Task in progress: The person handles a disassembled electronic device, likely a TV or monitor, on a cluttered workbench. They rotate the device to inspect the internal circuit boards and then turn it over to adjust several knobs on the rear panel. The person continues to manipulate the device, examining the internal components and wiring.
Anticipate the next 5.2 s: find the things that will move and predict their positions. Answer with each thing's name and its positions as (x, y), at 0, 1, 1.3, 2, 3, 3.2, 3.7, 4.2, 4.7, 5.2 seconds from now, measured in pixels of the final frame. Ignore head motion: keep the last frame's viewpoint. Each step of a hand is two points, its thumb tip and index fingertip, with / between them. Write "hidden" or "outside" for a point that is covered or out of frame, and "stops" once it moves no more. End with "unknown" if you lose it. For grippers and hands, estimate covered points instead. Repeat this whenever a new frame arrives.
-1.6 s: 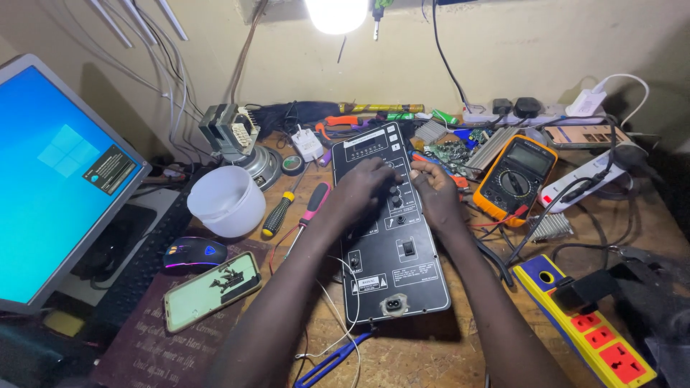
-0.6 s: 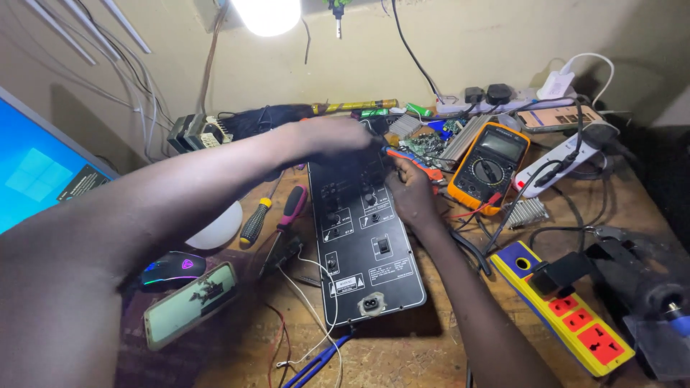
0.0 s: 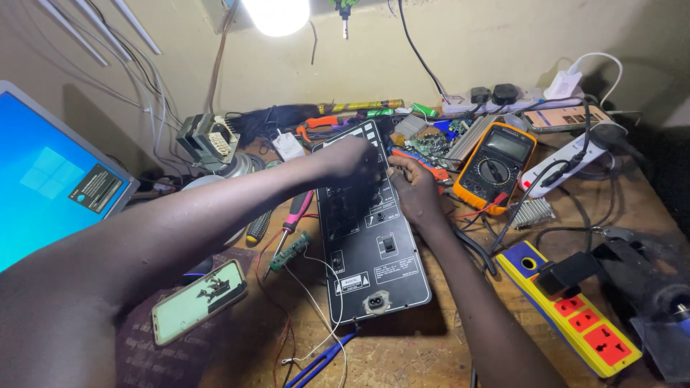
left hand: (372, 175)/(376, 169) (373, 176)/(373, 176) (374, 176)/(374, 173) (373, 173)/(371, 174) (376, 177)/(372, 177) (377, 161)/(370, 161) (398, 163)/(400, 140) (367, 149)/(371, 148) (365, 163)/(373, 160) (367, 164)/(370, 159)
right hand: (391, 169)/(391, 157) (391, 169)/(391, 157) (390, 170)/(390, 156) (391, 168)/(391, 156) (389, 164)/(391, 152) (397, 157)/(404, 159) (406, 160)/(408, 154) (406, 162)/(403, 158) stops

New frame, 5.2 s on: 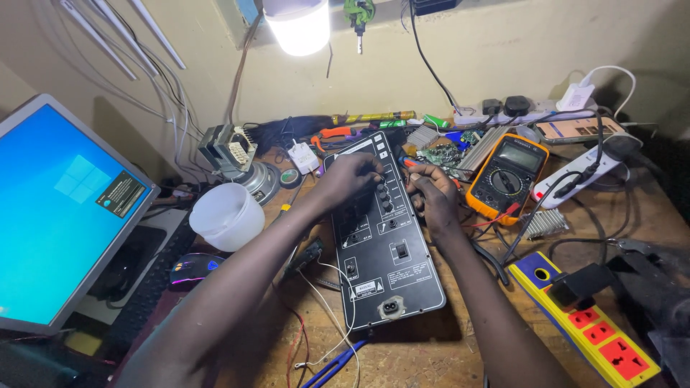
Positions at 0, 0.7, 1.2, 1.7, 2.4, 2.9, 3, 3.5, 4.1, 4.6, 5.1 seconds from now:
black amplifier panel with knobs and circuit boards: (383, 226) (383, 226) (382, 227) (383, 226) (383, 226) (382, 226) (382, 225) (383, 227) (384, 222) (373, 229) (359, 190)
left hand: (378, 176)/(381, 172) (376, 178)/(378, 175) (378, 177)/(382, 173) (379, 172)/(380, 175) (420, 195)/(423, 182) (364, 160)/(369, 144) (368, 160)/(376, 153) (376, 169)/(375, 165) (372, 173)/(373, 165) (336, 232)/(318, 205) (331, 222)/(318, 197)
right hand: (413, 176)/(411, 171) (413, 175)/(411, 170) (410, 176)/(407, 172) (401, 179)/(399, 172) (435, 171)/(427, 154) (431, 172)/(425, 159) (431, 172)/(423, 160) (423, 171)/(417, 162) (396, 187)/(403, 163) (392, 191)/(396, 167) (401, 170)/(415, 141)

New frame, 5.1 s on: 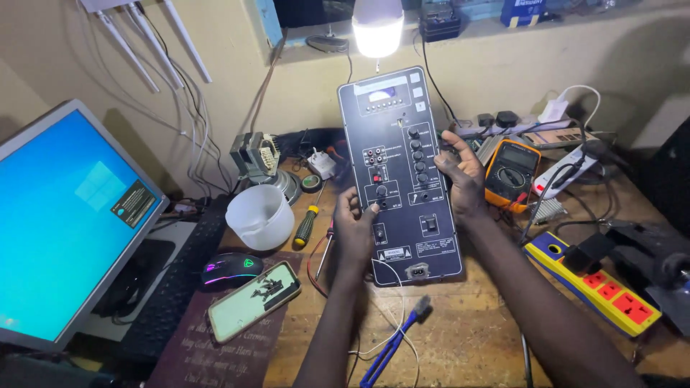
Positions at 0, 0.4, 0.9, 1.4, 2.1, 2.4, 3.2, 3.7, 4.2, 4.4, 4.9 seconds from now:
black amplifier panel with knobs and circuit boards: (400, 179) (403, 175) (404, 175) (406, 178) (404, 186) (406, 186) (422, 191) (418, 194) (401, 185) (396, 183) (394, 193)
left hand: (380, 206)/(364, 186) (373, 196)/(364, 178) (391, 223)/(362, 172) (394, 220)/(365, 173) (391, 207)/(378, 167) (391, 205)/(386, 168) (369, 191)/(360, 173) (373, 194)/(386, 191) (367, 192)/(357, 174) (364, 196)/(354, 175) (372, 203)/(364, 179)
right hand: (436, 160)/(444, 138) (422, 169)/(442, 139) (425, 164)/(449, 135) (426, 164)/(447, 137) (382, 188)/(420, 149) (394, 174)/(417, 148) (428, 149)/(396, 160) (439, 154)/(413, 165) (446, 158)/(422, 170) (443, 157)/(410, 160) (421, 187)/(413, 185)

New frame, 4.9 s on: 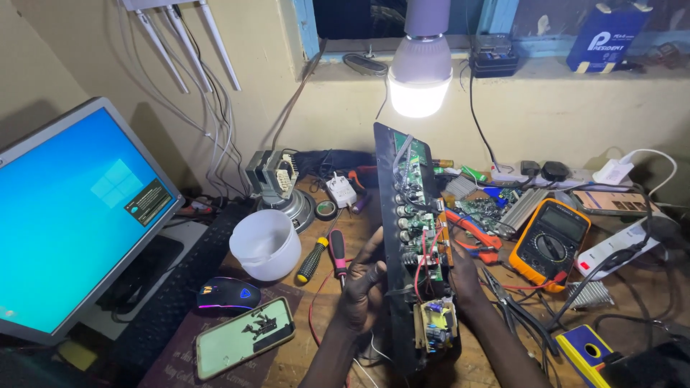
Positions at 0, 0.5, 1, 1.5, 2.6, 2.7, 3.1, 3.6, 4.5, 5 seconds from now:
black amplifier panel with knobs and circuit boards: (415, 246) (415, 248) (417, 246) (406, 249) (407, 244) (407, 244) (406, 242) (403, 241) stops
left hand: (386, 265)/(383, 230) (379, 263)/(382, 232) (382, 269)/(385, 233) (363, 249)/(364, 228) (353, 254)/(369, 239) (352, 253)/(368, 239) (350, 245)/(364, 232) (317, 264)/(330, 254) (313, 273)/(324, 262) (316, 272)/(325, 262)
right hand: (446, 241)/(437, 234) (446, 242)/(433, 232) (444, 244)/(436, 232) (456, 234)/(430, 226) (431, 241)/(426, 240) (432, 240)/(428, 240) (433, 239)/(425, 234) (430, 237)/(422, 232) (428, 242)/(417, 236) (429, 243)/(418, 234)

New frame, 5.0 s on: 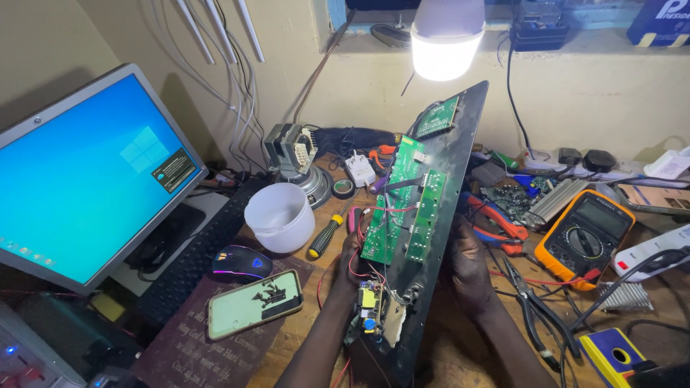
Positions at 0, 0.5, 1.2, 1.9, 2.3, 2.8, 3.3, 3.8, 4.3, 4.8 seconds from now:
left hand: (329, 252)/(339, 243) (371, 220)/(381, 208) (371, 233)/(369, 207) (369, 240)/(369, 220) (361, 227)/(381, 225) (363, 237)/(385, 235) (372, 230)/(382, 233) (355, 233)/(364, 235) (354, 235)/(364, 238) (365, 230)/(374, 238)
right hand: (446, 227)/(434, 217) (445, 236)/(434, 220) (466, 240)/(458, 235) (439, 252)/(429, 225) (438, 250)/(435, 231) (440, 246)/(432, 227) stops

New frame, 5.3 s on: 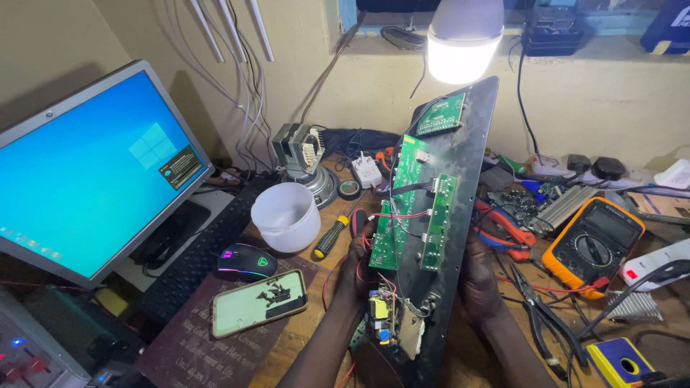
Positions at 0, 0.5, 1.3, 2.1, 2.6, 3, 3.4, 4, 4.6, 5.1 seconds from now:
black amplifier panel with knobs and circuit boards: (428, 226) (431, 226) (433, 226) (433, 225) (434, 226) (423, 219) (399, 207) (399, 213) (401, 218) (403, 220)
left hand: (370, 237)/(389, 216) (376, 244)/(390, 212) (379, 238)/(389, 217) (386, 239)/(385, 210) (385, 239)/(386, 213) (377, 229)/(373, 205) (346, 224)/(342, 206) (357, 222)/(352, 201) stops
right hand: (451, 245)/(443, 222) (462, 235)/(444, 227) (460, 232)/(439, 236) (462, 231)/(442, 238) (459, 234)/(444, 237) (465, 220)/(438, 220) (399, 259)/(436, 207) (400, 260)/(438, 215) (411, 266)/(449, 214) (416, 269)/(451, 216)

